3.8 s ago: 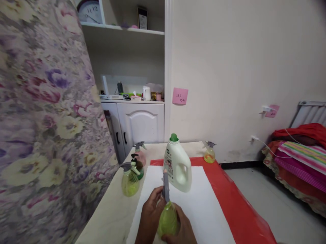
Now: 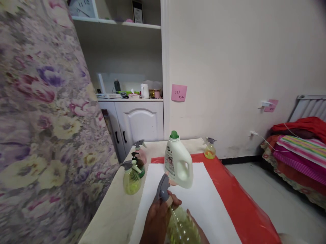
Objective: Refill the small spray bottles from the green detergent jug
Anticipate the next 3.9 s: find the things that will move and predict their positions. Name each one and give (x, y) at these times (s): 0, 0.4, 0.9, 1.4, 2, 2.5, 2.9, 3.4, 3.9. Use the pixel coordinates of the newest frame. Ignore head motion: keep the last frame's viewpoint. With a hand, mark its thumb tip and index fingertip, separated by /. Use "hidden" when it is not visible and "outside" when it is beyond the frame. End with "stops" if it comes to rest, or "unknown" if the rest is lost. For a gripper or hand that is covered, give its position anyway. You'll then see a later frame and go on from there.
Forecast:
yellow spray bottle with grey and pink trigger head: (179, 224) (172, 213) (177, 220) (175, 215) (176, 217) (177, 222) (180, 221) (177, 215) (181, 215)
left hand: (166, 198)/(171, 195) (159, 192)/(155, 179) unknown
right hand: (189, 210)/(172, 208) (184, 227)/(174, 207) (191, 208)/(171, 208) unknown

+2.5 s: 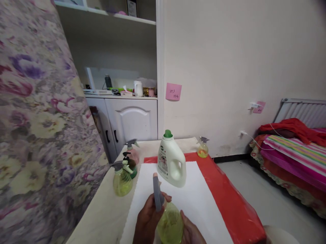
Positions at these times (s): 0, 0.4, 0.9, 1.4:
yellow spray bottle with grey and pink trigger head: (169, 223) (172, 222) (169, 216) (173, 215)
left hand: (164, 203)/(166, 198) (167, 204)/(169, 195) (170, 201)/(165, 196) (175, 208)/(172, 197)
right hand: (180, 208)/(163, 216) (182, 204)/(164, 216) (172, 231)/(174, 204) (171, 219)/(177, 201)

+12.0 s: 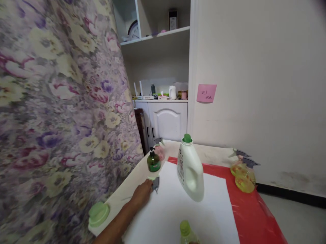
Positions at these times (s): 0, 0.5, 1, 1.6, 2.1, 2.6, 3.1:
yellow-green ribbed spray bottle: hidden hidden (175, 212) (166, 205) (166, 204) (166, 203) (166, 201)

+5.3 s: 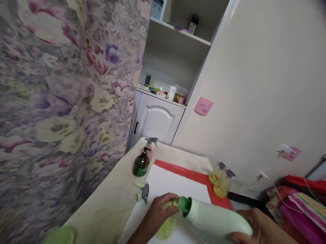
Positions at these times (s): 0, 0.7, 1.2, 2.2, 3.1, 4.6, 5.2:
right hand: (235, 241)/(236, 232) (231, 235)/(238, 231) (231, 234)/(238, 229) (231, 231)/(239, 228) (232, 230)/(242, 229) (229, 229)/(241, 228) (232, 230)/(240, 227)

